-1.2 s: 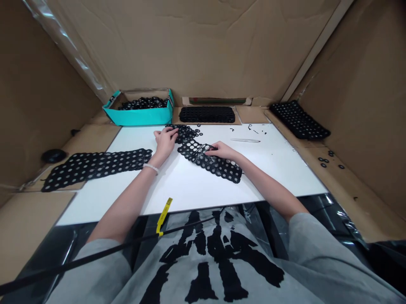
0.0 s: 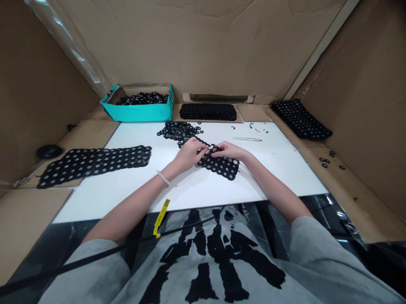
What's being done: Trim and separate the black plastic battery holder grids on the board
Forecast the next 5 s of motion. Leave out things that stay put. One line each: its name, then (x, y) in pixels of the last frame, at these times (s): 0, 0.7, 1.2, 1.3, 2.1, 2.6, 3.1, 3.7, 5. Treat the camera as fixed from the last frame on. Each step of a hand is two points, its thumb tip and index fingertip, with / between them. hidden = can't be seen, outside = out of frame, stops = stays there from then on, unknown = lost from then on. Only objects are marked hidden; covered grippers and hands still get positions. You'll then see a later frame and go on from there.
black perforated plastic grid: (213, 160) (214, 160) (210, 158) (211, 158) (210, 157) (207, 156) (209, 156) (203, 151) (203, 153)
left hand: (207, 149)/(208, 150) (211, 154)/(210, 151) (186, 135)/(189, 134) (186, 136)/(190, 130) (206, 147)/(208, 146) (192, 135)/(192, 126) (207, 148)/(207, 145) (180, 131)/(178, 122) (203, 143)/(204, 145)
right hand: (212, 156)/(213, 156) (211, 149)/(212, 153) (211, 155)/(215, 156) (212, 155)/(217, 156) (209, 151)/(209, 150) (209, 152)/(216, 152) (210, 152)/(212, 152) (211, 151)/(211, 151) (206, 149)/(211, 152)

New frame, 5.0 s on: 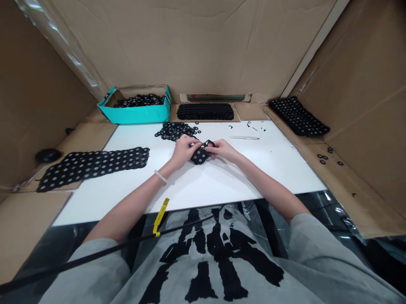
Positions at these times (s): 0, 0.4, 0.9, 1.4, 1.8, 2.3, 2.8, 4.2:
left hand: (201, 143)/(201, 145) (178, 130)/(180, 130) (207, 152)/(205, 148) (186, 133)/(184, 129) (205, 152)/(202, 150) (178, 131)/(180, 127) (206, 150)/(205, 149) (202, 147)/(200, 148)
right hand: (204, 149)/(209, 152) (205, 149)/(210, 150) (203, 149)/(205, 150) (203, 150)/(209, 149) (203, 152)/(207, 147) (209, 152)/(211, 149) (207, 152)/(209, 146) (208, 148)/(211, 143)

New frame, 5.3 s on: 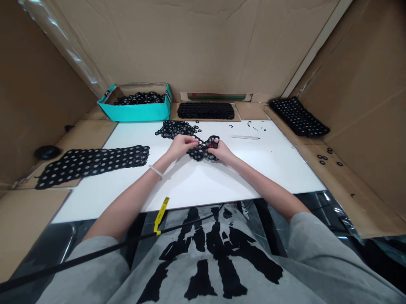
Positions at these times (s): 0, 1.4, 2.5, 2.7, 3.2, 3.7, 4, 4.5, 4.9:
left hand: (197, 143)/(198, 143) (201, 147)/(201, 147) (183, 132)/(183, 128) (203, 145)/(200, 142) (188, 139)/(191, 138) (204, 151)/(203, 146) (208, 152)/(206, 150) (180, 132)/(182, 130) (208, 153)/(205, 149)
right hand: (207, 151)/(206, 147) (207, 150)/(209, 148) (214, 148)/(211, 145) (214, 148)/(211, 143) (214, 150)/(211, 145) (211, 147)/(211, 144) (205, 152)/(205, 146) (215, 149)/(213, 145) (207, 149)/(209, 146)

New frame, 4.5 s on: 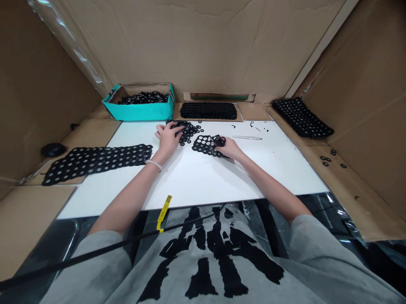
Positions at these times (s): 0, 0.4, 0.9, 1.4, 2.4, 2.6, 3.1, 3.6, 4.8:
black perforated plastic grid: (209, 145) (213, 145) (207, 148) (214, 144) (214, 141) (215, 142) (215, 145) (216, 144) (216, 141)
left hand: (183, 132)/(184, 129) (210, 152)/(207, 148) (186, 134)/(187, 134) (208, 150)/(205, 148) (205, 149)/(204, 148) (206, 150)/(206, 150) (205, 146)/(205, 151) (195, 139)/(195, 135) (209, 150)/(206, 148)
right hand: (217, 149)/(215, 145) (209, 149)/(211, 145) (213, 151)/(212, 146) (213, 147)/(214, 141) (208, 145)/(213, 143) (207, 149)/(211, 144) (210, 150)/(211, 143) (212, 146)/(213, 140) (211, 143)/(214, 137)

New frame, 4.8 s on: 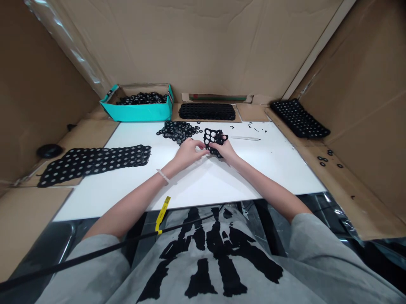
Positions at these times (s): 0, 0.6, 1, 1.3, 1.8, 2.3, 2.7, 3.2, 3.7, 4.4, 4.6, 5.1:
left hand: (208, 151)/(205, 149) (189, 135)/(190, 136) (200, 145)/(199, 144) (205, 149)/(203, 149) (198, 141)/(196, 134) (193, 139)/(197, 139) (197, 143)/(197, 138) (192, 135)/(192, 135) (207, 150)/(205, 147) (207, 150)/(206, 146) (205, 146)/(203, 144) (203, 147)/(202, 142)

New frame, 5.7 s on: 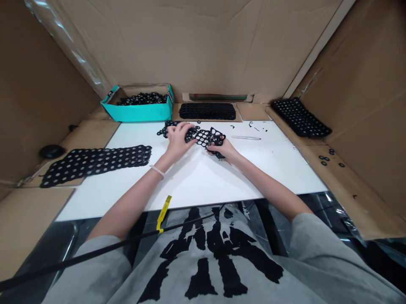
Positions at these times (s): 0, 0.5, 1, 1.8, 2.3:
left hand: (196, 141)/(195, 131) (201, 141)/(203, 143) (205, 149)/(203, 144) (199, 143)/(198, 135) (193, 137)/(194, 137)

